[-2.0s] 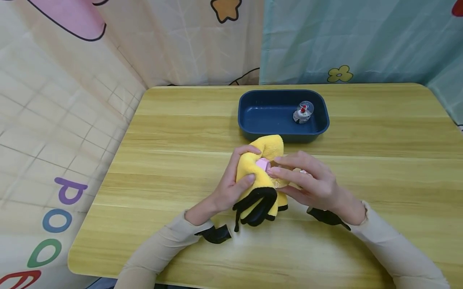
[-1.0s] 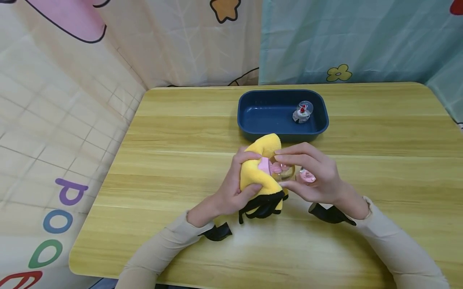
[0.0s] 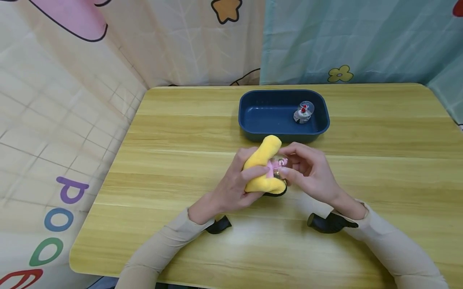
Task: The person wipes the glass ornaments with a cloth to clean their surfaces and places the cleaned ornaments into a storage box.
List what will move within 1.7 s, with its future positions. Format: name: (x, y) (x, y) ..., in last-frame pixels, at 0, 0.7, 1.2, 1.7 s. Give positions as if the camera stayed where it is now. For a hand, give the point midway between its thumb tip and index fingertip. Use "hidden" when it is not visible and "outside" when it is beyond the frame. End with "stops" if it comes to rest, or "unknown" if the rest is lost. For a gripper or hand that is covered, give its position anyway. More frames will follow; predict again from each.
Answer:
left hand: (267, 179) (266, 174) (255, 157) unknown

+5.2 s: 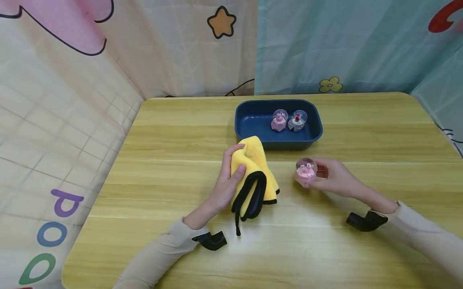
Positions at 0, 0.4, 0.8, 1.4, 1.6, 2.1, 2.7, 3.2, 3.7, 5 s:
larger pink-based glass globe: (306, 173) (293, 168) (283, 170) (275, 170) stops
left hand: (243, 153) (250, 156) (253, 157) (258, 167) (260, 171) (259, 176) (260, 174) (258, 173) (255, 169) (256, 167)
right hand: (301, 176) (292, 172) (285, 170) (276, 171) (278, 173) (279, 171) (277, 171) (277, 173) (278, 181) (278, 182)

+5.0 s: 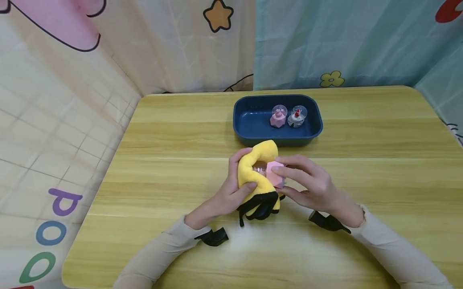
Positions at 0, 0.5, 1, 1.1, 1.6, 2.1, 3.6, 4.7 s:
left hand: (252, 166) (252, 171) (257, 175) (258, 176) (257, 174) (254, 171) stops
right hand: (274, 182) (275, 177) (275, 170) (275, 169) (275, 169) (276, 173) (276, 193) (277, 181)

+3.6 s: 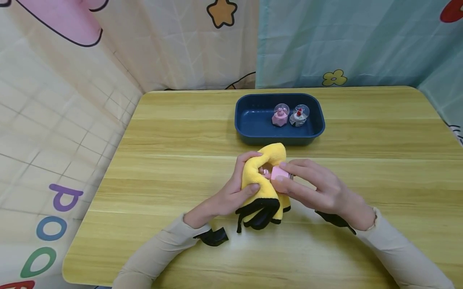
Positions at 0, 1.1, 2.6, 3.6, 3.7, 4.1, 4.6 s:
right hand: (278, 192) (280, 180) (282, 170) (280, 183) (280, 185) (277, 188) (275, 185)

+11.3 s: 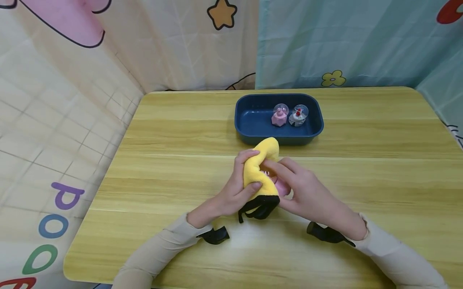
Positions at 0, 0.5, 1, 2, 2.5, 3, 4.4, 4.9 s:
larger pink-based glass globe: (276, 181) (278, 172) (284, 165) (274, 167) (272, 174) (272, 174) (276, 172) (277, 171)
left hand: (259, 167) (252, 164) (257, 170) (256, 169) (254, 170) (254, 170) (260, 178) (261, 176)
right hand: (265, 181) (273, 171) (283, 161) (279, 167) (278, 182) (280, 186) (283, 169) (281, 168)

